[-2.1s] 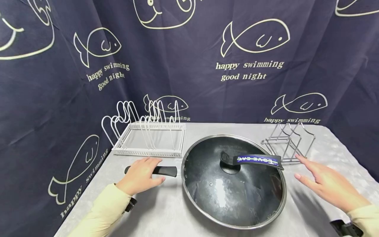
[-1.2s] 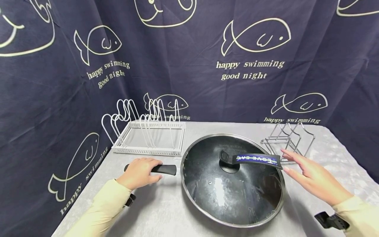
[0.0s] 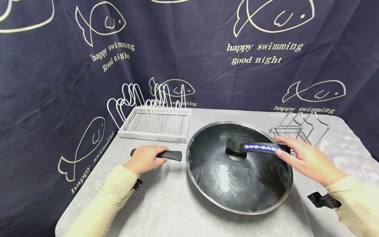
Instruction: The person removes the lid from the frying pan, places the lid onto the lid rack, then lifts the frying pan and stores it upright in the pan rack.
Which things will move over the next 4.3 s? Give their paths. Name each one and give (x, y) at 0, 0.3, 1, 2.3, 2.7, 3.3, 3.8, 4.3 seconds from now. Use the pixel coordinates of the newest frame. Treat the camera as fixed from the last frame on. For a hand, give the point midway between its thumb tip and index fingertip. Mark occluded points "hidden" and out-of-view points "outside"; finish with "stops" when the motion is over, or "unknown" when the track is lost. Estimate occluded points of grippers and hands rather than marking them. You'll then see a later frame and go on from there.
left hand: (170, 156) (170, 156) (172, 157) (178, 157) stops
right hand: (280, 144) (273, 144) (261, 148) (254, 149) stops

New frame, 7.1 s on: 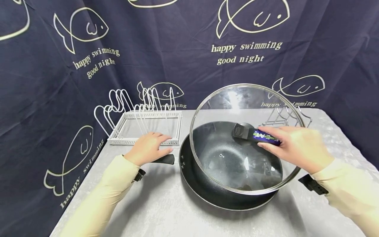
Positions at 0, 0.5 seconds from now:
glass pan lid with black and blue handle: (246, 139) (264, 125)
left hand: (175, 144) (191, 136)
right hand: (264, 136) (282, 125)

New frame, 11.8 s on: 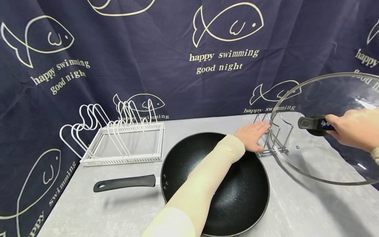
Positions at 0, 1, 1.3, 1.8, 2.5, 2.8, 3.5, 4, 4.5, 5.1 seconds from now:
glass pan lid with black and blue handle: (330, 128) (329, 128) (329, 127) (326, 122) (320, 118) (313, 116) (307, 114) stops
right hand: (338, 125) (334, 124) (333, 123) (330, 121) (322, 118) (320, 117) (312, 116) (307, 113) stops

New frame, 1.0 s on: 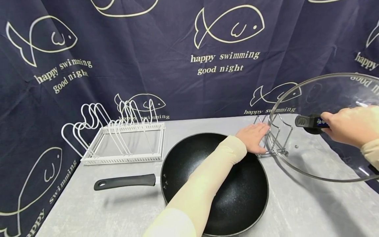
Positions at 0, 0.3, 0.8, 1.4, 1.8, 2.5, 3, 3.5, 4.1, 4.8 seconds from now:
glass pan lid with black and blue handle: (327, 126) (327, 126) (324, 122) (318, 117) (312, 115) (306, 113) stops
right hand: (333, 125) (333, 124) (329, 122) (322, 120) (319, 119) (312, 117) (307, 115) (307, 113) stops

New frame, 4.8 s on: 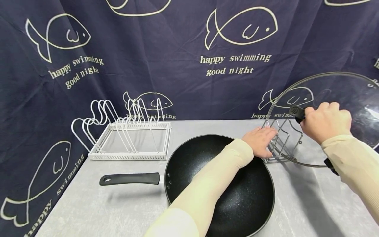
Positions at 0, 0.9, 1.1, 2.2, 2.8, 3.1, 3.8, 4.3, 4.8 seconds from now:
glass pan lid with black and blue handle: (324, 119) (309, 130) stops
left hand: (279, 143) (270, 142) (267, 145) (198, 158) (155, 166) (143, 172) (129, 178) stops
right hand: (317, 118) (303, 121) (299, 124) (282, 151) (277, 160) (276, 164) (274, 178) (270, 183) (268, 184)

